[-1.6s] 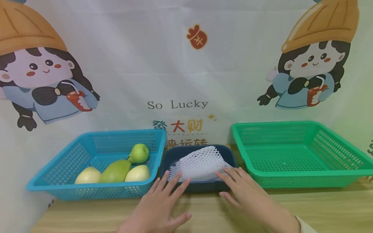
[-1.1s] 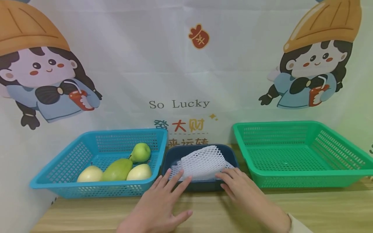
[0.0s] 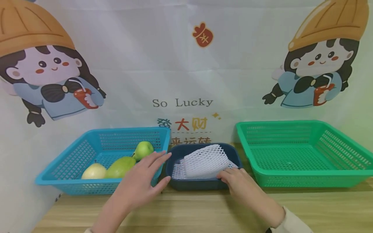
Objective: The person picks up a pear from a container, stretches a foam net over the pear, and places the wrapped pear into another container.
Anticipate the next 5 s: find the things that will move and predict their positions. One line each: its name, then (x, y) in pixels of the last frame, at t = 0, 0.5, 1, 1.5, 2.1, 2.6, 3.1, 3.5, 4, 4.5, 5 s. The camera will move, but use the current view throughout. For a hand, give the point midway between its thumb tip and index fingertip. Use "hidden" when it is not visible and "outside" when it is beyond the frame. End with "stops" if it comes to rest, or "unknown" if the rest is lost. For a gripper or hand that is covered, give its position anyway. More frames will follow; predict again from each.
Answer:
pale yellow pear: (144, 172) (144, 172) (144, 172) (144, 172) (140, 171) (140, 172) (142, 171) (141, 169) (140, 165) (139, 161) (146, 158)
left hand: (168, 162) (142, 154) (141, 156) (143, 160) (142, 165) (142, 166) (144, 165) (144, 163) (142, 157) (141, 150) (149, 148)

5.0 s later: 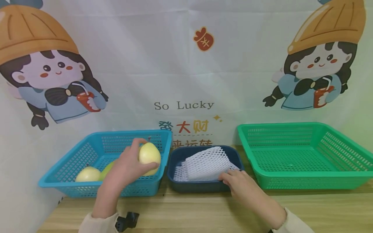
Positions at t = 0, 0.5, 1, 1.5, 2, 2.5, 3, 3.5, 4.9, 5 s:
pale yellow pear: (149, 159) (166, 169) (183, 189) (196, 213) (197, 219) stops
left hand: (151, 149) (167, 160) (183, 183) (194, 207) (196, 211) (197, 210) (196, 212) (195, 212) stops
right hand: (215, 176) (215, 176) (215, 176) (215, 176) (215, 176) (215, 176) (215, 164) (217, 153) (214, 148) (216, 147)

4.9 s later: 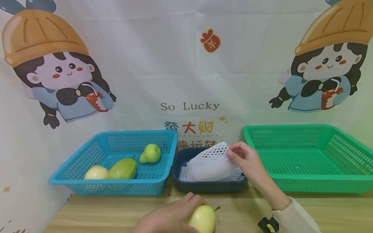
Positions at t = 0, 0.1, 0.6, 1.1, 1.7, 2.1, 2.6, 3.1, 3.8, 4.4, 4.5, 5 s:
white foam net sleeve: (212, 162) (213, 162) (229, 163) (242, 182) (237, 192) (234, 194) (231, 197) (231, 202) (227, 194) (220, 203) (219, 204) (218, 201)
left hand: (198, 213) (199, 214) (200, 214) (200, 213) (197, 210) (196, 213) (195, 211) (195, 213) (201, 209) (197, 204) (199, 204) (201, 208)
right hand: (220, 148) (221, 148) (236, 147) (245, 158) (239, 166) (236, 169) (233, 172) (230, 176) (224, 168) (217, 176) (216, 178) (224, 166)

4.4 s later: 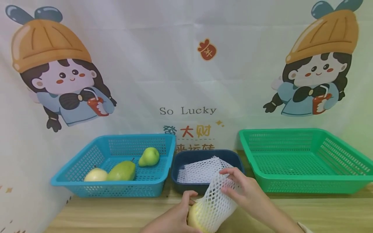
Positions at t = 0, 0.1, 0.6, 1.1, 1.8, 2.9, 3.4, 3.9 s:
white foam net sleeve: (217, 203) (216, 204) (215, 201) (211, 201) (207, 196) (206, 195) (206, 198) (208, 205)
right hand: (214, 176) (213, 178) (220, 167) (206, 197) (208, 197) (206, 204) (207, 206) (206, 210)

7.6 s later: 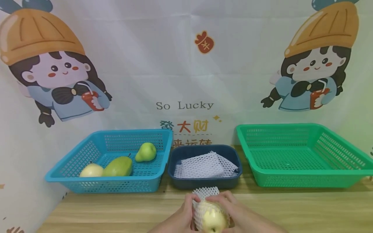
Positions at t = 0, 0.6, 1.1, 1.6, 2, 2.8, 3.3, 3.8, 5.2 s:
pale yellow pear: (212, 217) (211, 215) (210, 211) (209, 210) (209, 213) (209, 215) (206, 216) (208, 216) (211, 196)
white foam net sleeve: (209, 208) (208, 208) (208, 206) (208, 206) (208, 208) (208, 212) (205, 212) (208, 213) (211, 199)
left hand: (198, 209) (198, 207) (197, 206) (198, 207) (197, 210) (194, 216) (192, 208) (194, 208) (195, 187)
right hand: (204, 208) (204, 207) (207, 205) (209, 204) (209, 207) (209, 216) (210, 218) (210, 203) (207, 186)

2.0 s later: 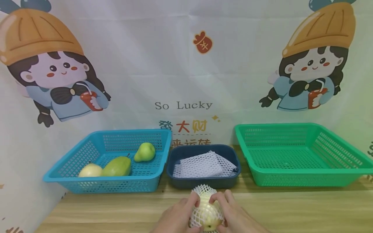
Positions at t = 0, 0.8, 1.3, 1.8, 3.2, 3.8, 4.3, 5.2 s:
pale yellow pear: (207, 212) (208, 214) (205, 215) (207, 216) (209, 195) (210, 188) (214, 185) (225, 172)
white foam net sleeve: (206, 208) (207, 211) (204, 212) (207, 212) (209, 198) (210, 189) (213, 185) (224, 172)
left hand: (195, 210) (193, 216) (191, 207) (193, 207) (194, 186) (187, 176) (162, 169) (155, 170)
right hand: (207, 206) (208, 215) (208, 217) (208, 202) (206, 186) (206, 179) (210, 174) (221, 163)

